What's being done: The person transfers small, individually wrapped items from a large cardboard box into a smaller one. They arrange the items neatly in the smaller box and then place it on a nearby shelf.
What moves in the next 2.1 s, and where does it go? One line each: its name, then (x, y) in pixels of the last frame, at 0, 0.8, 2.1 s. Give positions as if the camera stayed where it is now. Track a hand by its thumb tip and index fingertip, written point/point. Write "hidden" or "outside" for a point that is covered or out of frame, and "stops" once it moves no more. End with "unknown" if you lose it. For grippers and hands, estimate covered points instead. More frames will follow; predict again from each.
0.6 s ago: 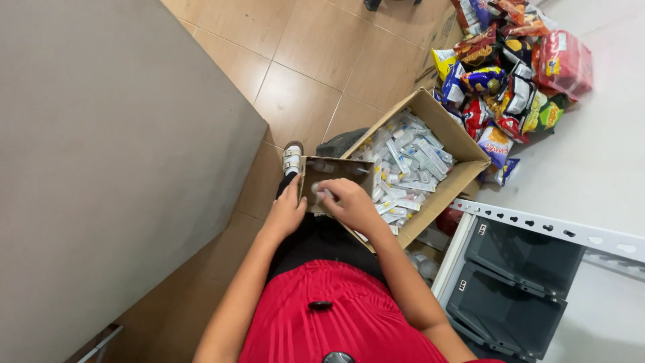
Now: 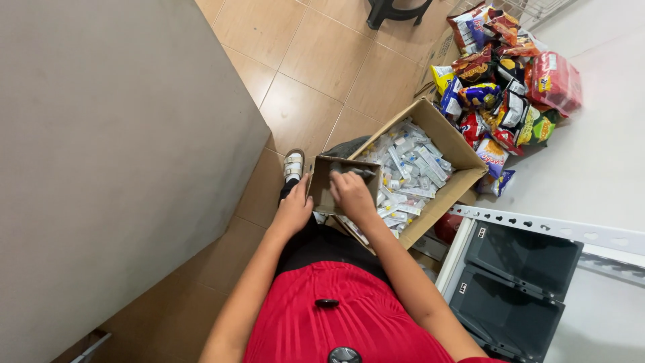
right hand: (332, 185)/(332, 177) (347, 178)/(348, 167) (354, 189)/(355, 185)

